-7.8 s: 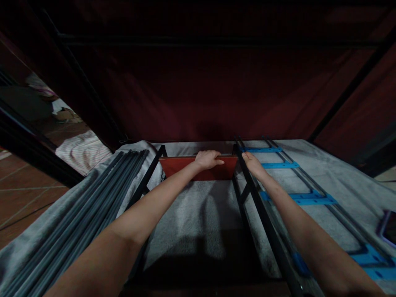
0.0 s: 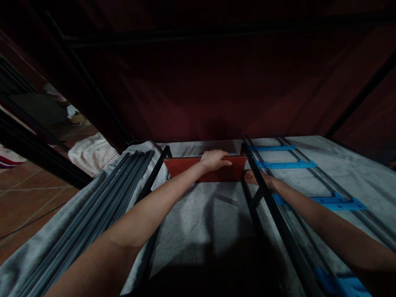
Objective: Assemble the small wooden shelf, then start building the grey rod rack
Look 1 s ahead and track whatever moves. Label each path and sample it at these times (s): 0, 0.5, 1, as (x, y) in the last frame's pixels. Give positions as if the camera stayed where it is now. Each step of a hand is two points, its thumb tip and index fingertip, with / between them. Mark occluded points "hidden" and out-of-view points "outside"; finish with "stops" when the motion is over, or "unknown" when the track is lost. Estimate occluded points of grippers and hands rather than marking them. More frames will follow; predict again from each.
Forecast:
left hand: (232, 164)/(227, 159) (232, 164)/(228, 158) (217, 157)/(221, 143)

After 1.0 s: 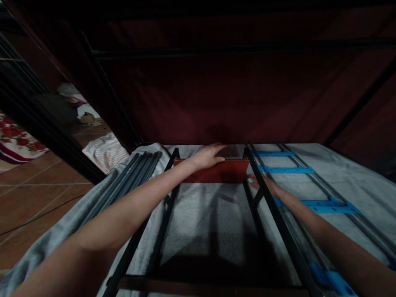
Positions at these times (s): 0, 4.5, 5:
right hand: (252, 184)/(253, 181) (210, 165)/(215, 166) (210, 165)/(212, 165)

